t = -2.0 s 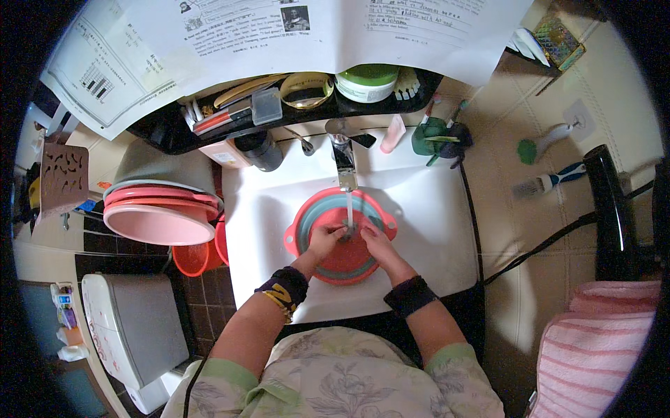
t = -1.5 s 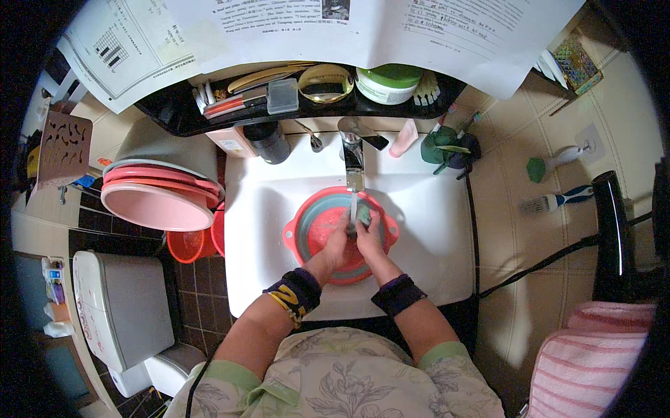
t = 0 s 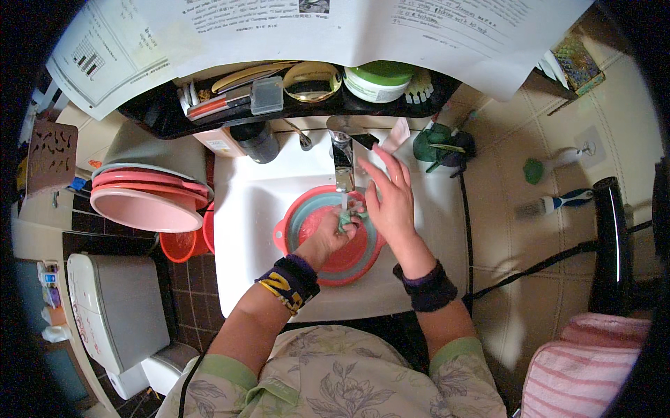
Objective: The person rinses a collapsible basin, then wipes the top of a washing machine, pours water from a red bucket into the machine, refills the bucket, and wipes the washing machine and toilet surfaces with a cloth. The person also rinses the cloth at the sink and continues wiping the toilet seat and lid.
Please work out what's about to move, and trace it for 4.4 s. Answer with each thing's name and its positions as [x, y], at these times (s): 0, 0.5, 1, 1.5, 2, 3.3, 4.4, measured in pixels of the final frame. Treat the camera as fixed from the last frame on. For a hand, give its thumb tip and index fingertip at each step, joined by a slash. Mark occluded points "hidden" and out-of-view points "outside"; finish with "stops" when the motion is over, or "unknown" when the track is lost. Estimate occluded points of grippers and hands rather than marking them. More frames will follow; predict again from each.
pink and blue collapsible basin: [333, 236] [333, 236] [333, 236] [333, 236] [333, 236] [336, 234] [375, 216]
green cleaning cloth: [347, 218] [343, 219] [350, 229] [338, 236] [327, 243] [402, 228] [452, 200]
left hand: [344, 202]/[353, 201] [338, 200]/[342, 207] [335, 211]/[357, 215] [201, 227]/[201, 227] [203, 220]/[194, 219] [281, 242]/[279, 235] [304, 195]/[310, 199]
right hand: [373, 186]/[364, 163] [366, 184]/[365, 148] [342, 226]/[341, 215] [341, 214]/[336, 226] [330, 225]/[326, 238] [389, 222]/[405, 222] [444, 193]/[438, 194]

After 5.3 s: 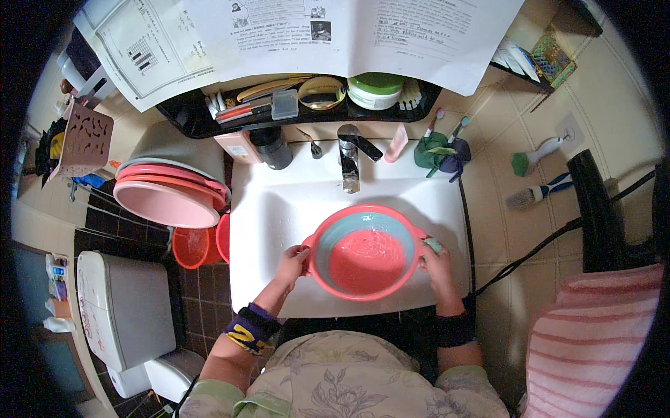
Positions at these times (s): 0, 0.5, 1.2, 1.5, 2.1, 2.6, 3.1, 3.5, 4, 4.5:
pink and blue collapsible basin: [365, 253] [378, 256] [350, 282] [237, 316] [151, 342] [104, 308] [102, 295] [98, 322] [83, 359] [78, 358]
green cleaning cloth: [433, 246] [442, 214] [405, 220] [255, 285] [144, 321] [111, 284] [105, 268] [102, 292] [106, 345] [97, 337]
left hand: [307, 247]/[310, 250] [327, 265]/[331, 271] [306, 296]/[311, 302] [215, 325]/[223, 323] [160, 366]/[157, 362] [115, 345]/[112, 345] [113, 332]/[109, 331] [110, 347]/[111, 346] [93, 373]/[94, 372] [94, 351]/[96, 348]
right hand: [419, 239]/[419, 246] [427, 208]/[428, 218] [392, 209]/[402, 215] [268, 268]/[270, 264] [157, 313]/[160, 310] [119, 283]/[119, 274] [114, 267]/[112, 258] [106, 285]/[111, 286] [110, 336]/[116, 341] [106, 334]/[103, 328]

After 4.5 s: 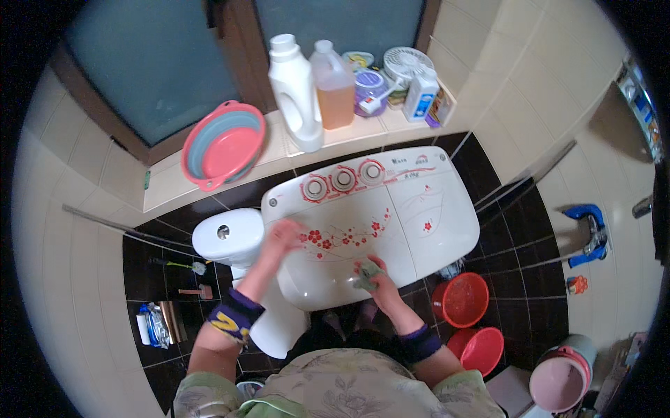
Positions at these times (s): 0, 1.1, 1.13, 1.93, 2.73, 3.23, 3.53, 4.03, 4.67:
green cleaning cloth: [366, 275] [375, 285] [374, 286] [358, 235] [380, 235] [380, 235] [373, 228] [361, 229] [360, 228]
white spin tub outer lid: [433, 220] [433, 220] [433, 220] [433, 220] [433, 220] [433, 220] [430, 229] [459, 211] [434, 142]
left hand: [294, 228]/[298, 224] [355, 291]/[352, 282] [352, 290]/[350, 281] [365, 257]/[368, 233] [429, 262]/[437, 238] [416, 275]/[425, 246] [392, 270]/[387, 240] [386, 276]/[378, 240] unknown
right hand: [372, 280]/[367, 256] [396, 274]/[389, 270] [394, 274]/[387, 270] [371, 291]/[374, 276] [595, 249]/[609, 242] [489, 262]/[492, 255] [429, 262]/[428, 260] [481, 234]/[473, 229] [436, 244]/[444, 237]

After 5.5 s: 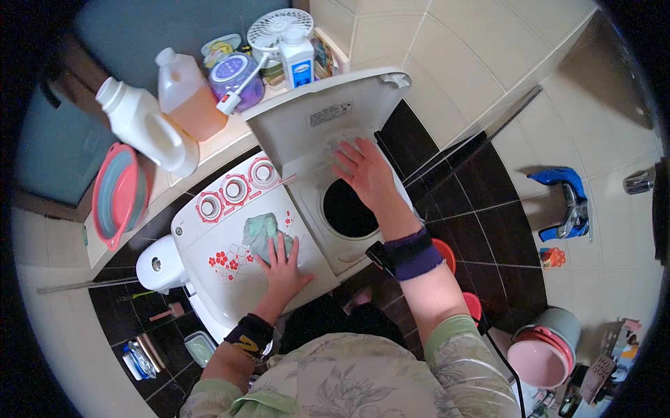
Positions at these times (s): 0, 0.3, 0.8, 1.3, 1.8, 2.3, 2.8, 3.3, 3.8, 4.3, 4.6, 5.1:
orange-red plastic bucket: [444, 256] [444, 256] [444, 256] [424, 269] [411, 276] [394, 300] [426, 300] [424, 271] [420, 265] [418, 261] [419, 257] [417, 247]
left hand: [311, 279]/[296, 240] [322, 262]/[323, 248] [403, 287]/[406, 276] [405, 260]/[398, 248] [385, 278]/[381, 274] [358, 310]/[353, 304] [374, 319]/[372, 313] [370, 293]/[371, 291] [361, 279]/[365, 277] [359, 275]/[365, 274] [359, 273]/[366, 276] [357, 268]/[375, 271]
right hand: [365, 141]/[352, 139] [424, 196]/[407, 189] [429, 298]/[426, 297] [415, 297]/[411, 297] [423, 302]/[425, 299] [409, 330]/[410, 325] [454, 333]/[455, 330] [478, 296]/[474, 292] [468, 258]/[464, 259] [457, 235]/[453, 239] [452, 221]/[450, 226] [430, 193]/[432, 204]

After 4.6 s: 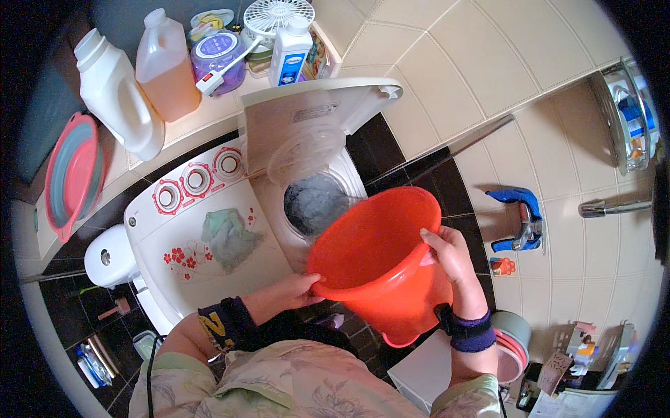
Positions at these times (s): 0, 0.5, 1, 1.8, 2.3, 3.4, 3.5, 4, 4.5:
orange-red plastic bucket: [379, 261] [378, 251] [400, 218] [413, 222] [411, 240] [435, 251] [433, 247] [434, 254] [445, 261]
chrome shower faucet lever: [532, 228] [532, 228] [532, 228] [532, 228] [532, 228] [533, 219] [533, 218] [530, 213] [530, 213]
left hand: [319, 274]/[325, 278] [317, 270]/[334, 273] [337, 265]/[351, 268] [347, 264]/[360, 270] [369, 276]/[364, 259] [425, 245]/[424, 239] [426, 243]/[425, 236] [444, 242]/[443, 241] [442, 252]/[442, 246]
right hand: [422, 230]/[418, 234] [404, 202]/[403, 213] [378, 180]/[388, 190] [366, 200]/[383, 204] [446, 267]/[451, 273] [544, 231]/[531, 227] [545, 229]/[531, 226] [502, 259]/[488, 256] [447, 263]/[455, 246]

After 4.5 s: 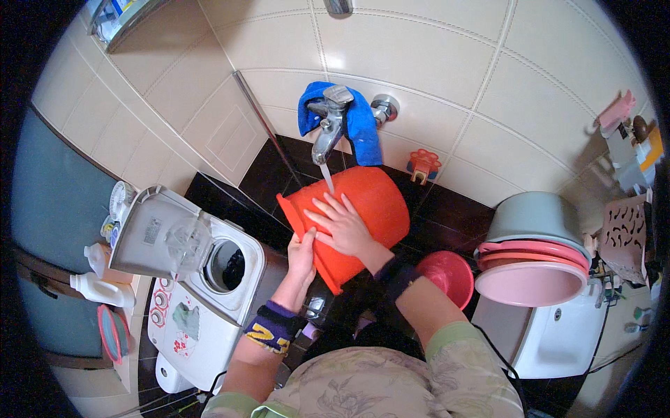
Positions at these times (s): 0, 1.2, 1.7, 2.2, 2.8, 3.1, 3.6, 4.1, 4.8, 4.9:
orange-red plastic bucket: [345, 225] [324, 231] [330, 263] [345, 307] [402, 334] [435, 315] [455, 283] [441, 284] stops
chrome shower faucet lever: [337, 97] [337, 96] [333, 114] stops
left hand: [310, 227]/[312, 220] [298, 246]/[294, 237] [322, 290]/[320, 279] [334, 359]/[340, 352] [359, 362]/[361, 361] [393, 324]/[399, 321] [412, 341]/[421, 330] [383, 353]/[387, 343] [218, 316]/[202, 303] [166, 293]/[147, 286]
right hand: [316, 234]/[310, 211] [340, 131]/[336, 98] [354, 273]/[362, 257] [387, 324]/[392, 318] [432, 350]/[439, 343] [448, 347]/[462, 339] [460, 315]/[466, 314] [440, 332]/[438, 329] [291, 292]/[293, 287] [259, 288]/[261, 283]

